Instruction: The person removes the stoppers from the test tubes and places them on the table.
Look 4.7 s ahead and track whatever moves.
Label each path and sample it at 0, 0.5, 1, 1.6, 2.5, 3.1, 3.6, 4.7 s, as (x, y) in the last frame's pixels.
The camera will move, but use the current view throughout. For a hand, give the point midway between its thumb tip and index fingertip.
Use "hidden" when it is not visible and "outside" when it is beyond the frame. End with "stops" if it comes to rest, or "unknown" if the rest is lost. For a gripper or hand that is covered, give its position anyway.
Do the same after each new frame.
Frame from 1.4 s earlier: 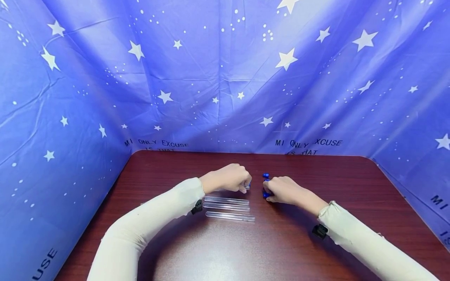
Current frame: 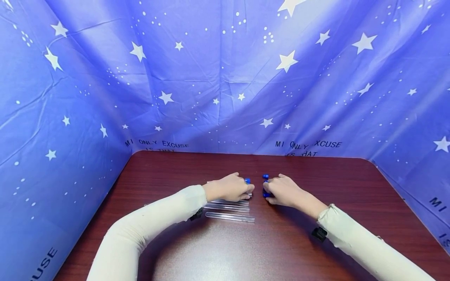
left hand: (255, 197) (254, 199) (254, 200) (245, 186) (244, 186) (247, 186) (253, 184) (253, 180)
right hand: (276, 198) (276, 198) (275, 198) (262, 188) (256, 190) (259, 189) (260, 185) (262, 192)

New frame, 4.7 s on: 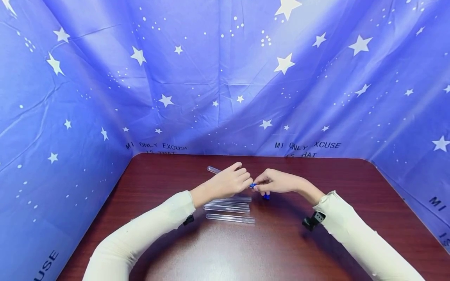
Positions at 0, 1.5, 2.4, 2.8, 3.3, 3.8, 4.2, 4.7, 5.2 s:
right hand: (261, 192) (258, 183) (257, 185) (256, 183) (257, 182) (257, 185) stops

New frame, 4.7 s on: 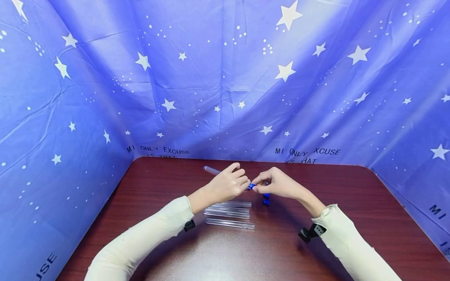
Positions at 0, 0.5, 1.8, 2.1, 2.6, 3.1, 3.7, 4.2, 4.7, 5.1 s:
clear test tube: (226, 177) (226, 179) (223, 179) (224, 180) (225, 180) (224, 178) (224, 183) (227, 188) (227, 190) (227, 191)
blue stopper: (252, 186) (252, 188) (248, 183) (249, 184) (251, 183) (256, 180) (258, 191) (264, 201) (265, 207) (265, 208)
left hand: (253, 184) (251, 186) (248, 182) (249, 183) (252, 182) (250, 184) (249, 187) (251, 192) (250, 195) (249, 196)
right hand: (259, 190) (259, 191) (257, 185) (258, 185) (259, 182) (263, 181) (266, 192) (273, 206) stops

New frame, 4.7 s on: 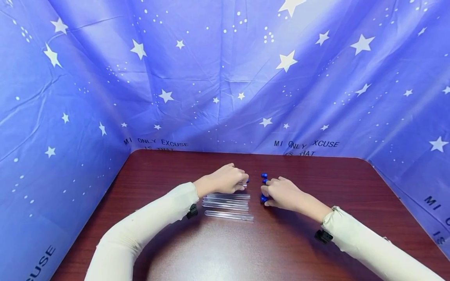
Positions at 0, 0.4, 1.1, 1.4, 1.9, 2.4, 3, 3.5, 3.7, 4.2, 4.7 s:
left hand: (249, 188) (248, 189) (249, 190) (249, 190) (250, 192) (250, 194) (249, 196) (251, 195) (250, 194) (249, 180) (244, 173)
right hand: (274, 202) (272, 200) (272, 201) (271, 201) (273, 202) (273, 201) (272, 199) (271, 198) (270, 199) (268, 190) (261, 178)

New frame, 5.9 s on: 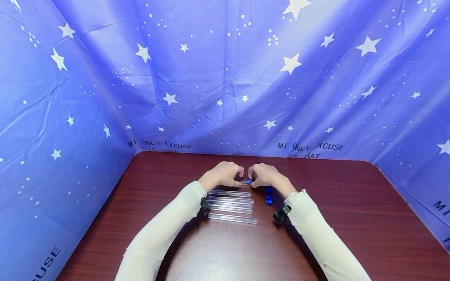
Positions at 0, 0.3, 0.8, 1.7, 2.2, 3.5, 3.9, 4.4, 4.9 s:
clear test tube: (229, 183) (229, 182) (229, 182) (229, 179) (229, 176) (230, 164) (230, 166) (230, 168) (230, 170)
blue stopper: (250, 183) (250, 182) (250, 182) (250, 179) (251, 176) (255, 170) stops
left hand: (246, 182) (246, 183) (246, 183) (244, 181) (248, 176) (251, 166) (251, 168) (251, 168) (248, 171)
right hand: (258, 184) (257, 184) (255, 185) (255, 182) (257, 177) (263, 173) stops

